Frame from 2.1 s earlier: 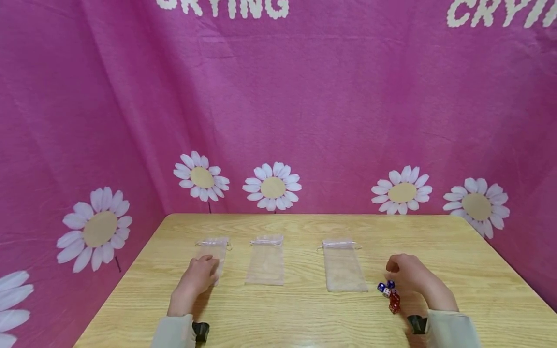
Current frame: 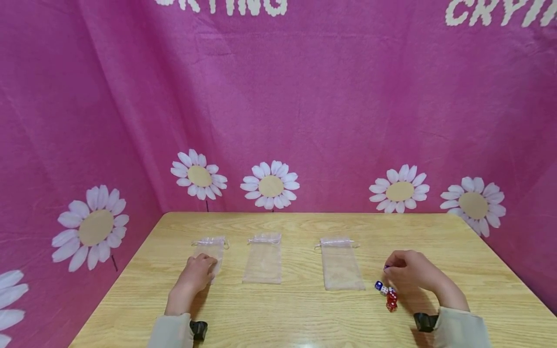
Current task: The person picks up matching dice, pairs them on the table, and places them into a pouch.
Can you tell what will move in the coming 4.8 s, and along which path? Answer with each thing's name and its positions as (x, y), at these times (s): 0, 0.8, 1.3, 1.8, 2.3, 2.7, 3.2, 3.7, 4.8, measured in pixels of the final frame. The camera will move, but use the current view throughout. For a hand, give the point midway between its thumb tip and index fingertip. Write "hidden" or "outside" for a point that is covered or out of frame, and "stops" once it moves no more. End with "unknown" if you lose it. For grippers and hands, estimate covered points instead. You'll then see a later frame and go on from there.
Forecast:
blue die: (386, 268) (378, 261) (363, 263) (342, 270) (322, 279) (308, 288) (299, 296) (293, 310) (294, 321)
right hand: (384, 267) (375, 258) (361, 260) (342, 266) (323, 275) (309, 283) (300, 292) (293, 308) (295, 317)

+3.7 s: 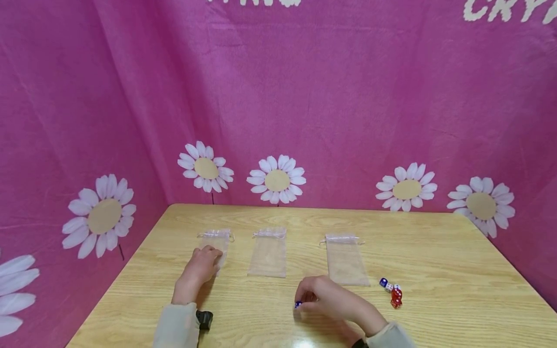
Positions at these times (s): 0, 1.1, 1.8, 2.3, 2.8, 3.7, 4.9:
blue die: (298, 304) (299, 315) stops
right hand: (299, 302) (301, 312) (320, 290) (348, 272) (367, 265) (379, 273) (378, 272)

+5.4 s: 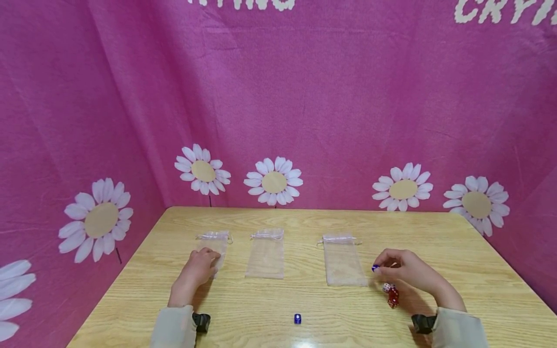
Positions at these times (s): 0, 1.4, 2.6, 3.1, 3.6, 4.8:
blue die: (375, 268) (328, 283) (308, 312) (309, 313) stops
sheer drawstring pouch: (213, 249) (213, 249) (213, 249) (213, 251) (213, 252) (236, 244)
left hand: (224, 259) (224, 258) (224, 258) (223, 258) (223, 258) (239, 242)
right hand: (373, 266) (329, 281) (309, 310) (308, 310) (307, 301) (299, 274)

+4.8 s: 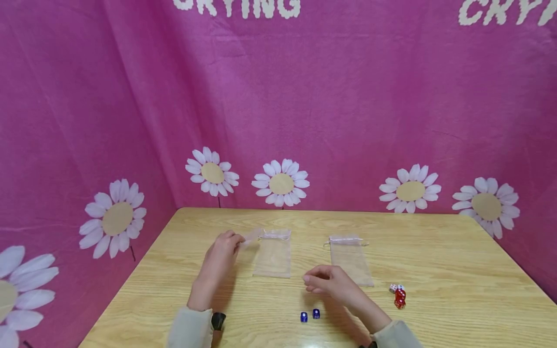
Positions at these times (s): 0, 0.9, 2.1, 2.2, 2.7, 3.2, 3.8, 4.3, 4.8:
sheer drawstring pouch: (245, 243) (274, 251) (293, 267) (292, 268) (289, 275) (282, 277) (279, 287) (277, 300) (276, 311)
left hand: (247, 241) (274, 247) (297, 275) (298, 278) (287, 257) (270, 240) (270, 256) (269, 273) (271, 288)
right hand: (306, 273) (306, 261) (305, 257) (306, 257) (303, 256) (297, 261) (291, 263) (294, 272) (295, 287)

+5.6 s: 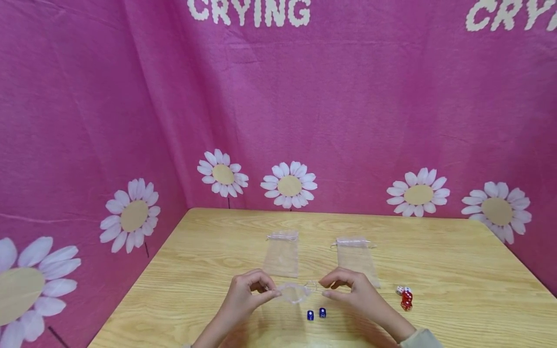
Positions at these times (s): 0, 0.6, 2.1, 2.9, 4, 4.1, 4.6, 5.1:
blue die: (323, 312) (321, 312) (322, 293) (305, 293) hidden hidden hidden hidden
right hand: (323, 282) (320, 305) (321, 289) (304, 288) (323, 286) (323, 287) (312, 302) (312, 311)

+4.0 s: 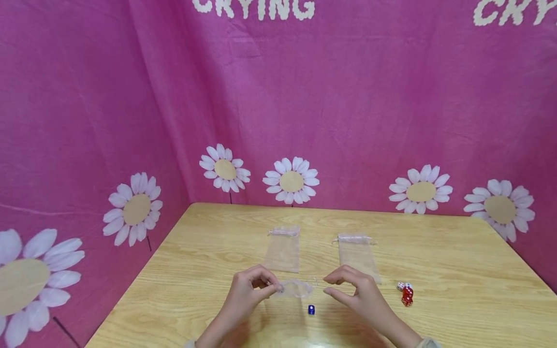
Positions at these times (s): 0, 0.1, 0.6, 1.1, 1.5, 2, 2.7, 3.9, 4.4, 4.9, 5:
blue die: (312, 310) (312, 310) (312, 310) (311, 308) (313, 305) (328, 285) (314, 283) hidden (282, 296) (288, 301) (288, 301)
right hand: (325, 281) (325, 283) (314, 297) (313, 306) (314, 301) (327, 281) (315, 278) (303, 283) (319, 278) (318, 287) (316, 288)

